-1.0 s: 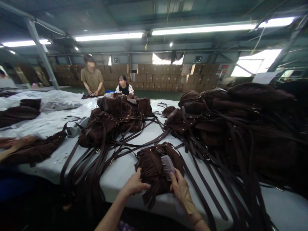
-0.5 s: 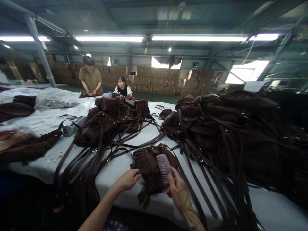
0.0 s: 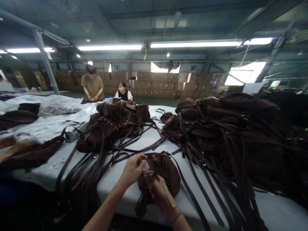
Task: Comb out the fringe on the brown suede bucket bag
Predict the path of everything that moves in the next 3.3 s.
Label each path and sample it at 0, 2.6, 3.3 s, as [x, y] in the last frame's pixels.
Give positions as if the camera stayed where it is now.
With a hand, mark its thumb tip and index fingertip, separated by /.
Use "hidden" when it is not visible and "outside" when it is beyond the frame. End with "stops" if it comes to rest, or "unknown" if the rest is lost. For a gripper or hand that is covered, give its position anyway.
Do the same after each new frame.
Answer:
lilac plastic comb: [150, 180] [169, 186] [158, 197]
left hand: [145, 163]/[146, 162] [127, 162]/[124, 164] [137, 205]/[140, 195]
right hand: [148, 169]/[145, 177] [165, 179]/[162, 182] [161, 195]/[158, 203]

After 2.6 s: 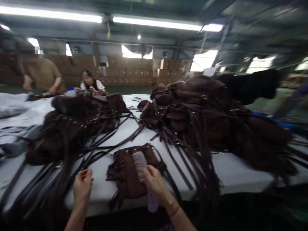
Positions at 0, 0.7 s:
lilac plastic comb: [144, 175] [134, 190]
left hand: [97, 163]/[95, 165] [115, 202]/[118, 191]
right hand: [140, 170]/[138, 173] [136, 187]/[135, 194]

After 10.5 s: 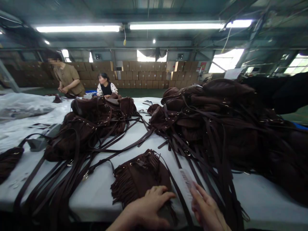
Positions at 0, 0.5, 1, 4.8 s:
brown suede fringed bucket bag: [142, 181] [146, 187] [142, 184] [120, 179]
lilac plastic comb: [189, 187] [189, 186] hidden [132, 159]
left hand: [163, 204]/[171, 190] [159, 170]/[157, 159] [150, 148]/[154, 149] [127, 145]/[128, 137]

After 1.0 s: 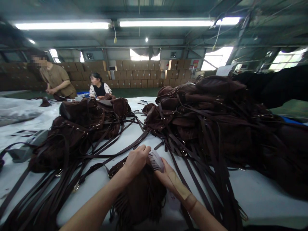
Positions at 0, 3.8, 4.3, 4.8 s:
brown suede fringed bucket bag: [137, 192] [112, 190] [118, 179] [122, 172]
lilac plastic comb: hidden [125, 167] [123, 181] [125, 176]
left hand: [145, 153]/[149, 153] [119, 152]/[120, 143] unknown

